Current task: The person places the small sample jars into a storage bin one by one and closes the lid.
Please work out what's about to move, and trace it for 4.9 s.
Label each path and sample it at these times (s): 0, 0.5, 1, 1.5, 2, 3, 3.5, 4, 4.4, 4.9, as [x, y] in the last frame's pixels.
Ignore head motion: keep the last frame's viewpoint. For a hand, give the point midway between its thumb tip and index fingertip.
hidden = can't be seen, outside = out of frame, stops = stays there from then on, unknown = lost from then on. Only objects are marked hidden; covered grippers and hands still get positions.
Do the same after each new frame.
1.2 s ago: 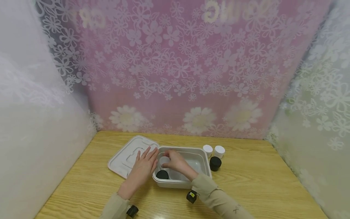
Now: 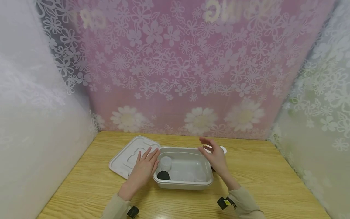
small black jar: [216, 164] [216, 164] [216, 164] [217, 164] [218, 158] [197, 147] [184, 154] [179, 160] [177, 163] [177, 164]
right hand: [202, 143] [218, 148] [220, 157] [220, 162] [221, 156] [200, 145] [188, 152] [182, 159] [180, 162] [183, 156]

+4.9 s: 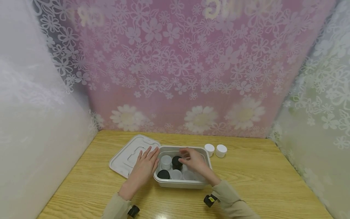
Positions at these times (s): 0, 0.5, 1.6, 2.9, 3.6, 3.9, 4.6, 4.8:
small white jar: [221, 151] [221, 151] [221, 151] [221, 143] [206, 143] [199, 146] [191, 157] [191, 159]
right hand: [183, 155] [197, 146] [225, 143] [225, 141] [210, 141] [203, 145] [194, 156] [194, 158]

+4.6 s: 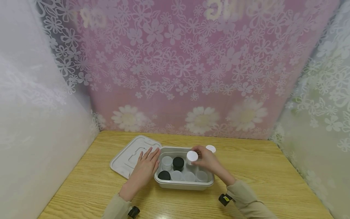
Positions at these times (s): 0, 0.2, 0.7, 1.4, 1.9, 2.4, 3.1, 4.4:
small white jar: [211, 150] [211, 150] [211, 150] [211, 150] [211, 150] [211, 150] [211, 150] [203, 148]
right hand: [195, 157] [195, 159] [193, 164] [197, 149] [207, 141] [215, 144] [214, 148] [207, 147]

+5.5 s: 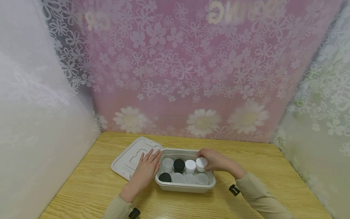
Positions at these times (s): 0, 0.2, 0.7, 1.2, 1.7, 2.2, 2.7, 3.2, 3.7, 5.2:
white storage bin lid: [135, 158] [135, 158] [135, 158] [135, 158] [135, 158] [135, 158] [135, 158] [135, 158] [131, 157] [133, 145]
right hand: [205, 162] [205, 163] [204, 165] [200, 157] [192, 145] [170, 145] [151, 155] [142, 160] [143, 158] [155, 151]

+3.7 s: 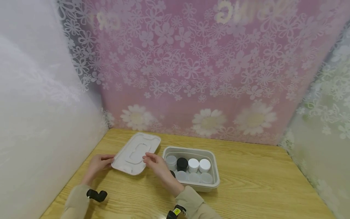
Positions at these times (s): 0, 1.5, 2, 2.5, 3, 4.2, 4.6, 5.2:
white storage bin lid: [137, 153] [140, 142] [156, 135] [169, 130] [177, 121] [193, 157] [188, 146] [185, 147]
left hand: [119, 158] [118, 144] [134, 138] [144, 138] [163, 152] [167, 150] [162, 147] [160, 146]
right hand: [149, 155] [160, 148] [175, 145] [187, 142] [194, 135] unknown

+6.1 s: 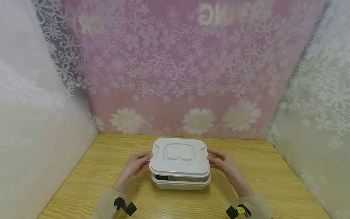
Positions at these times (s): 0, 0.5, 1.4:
white storage bin lid: [179, 156] [180, 161] [181, 165]
left hand: [156, 153] [158, 157] [158, 160]
right hand: [211, 153] [211, 158] [210, 161]

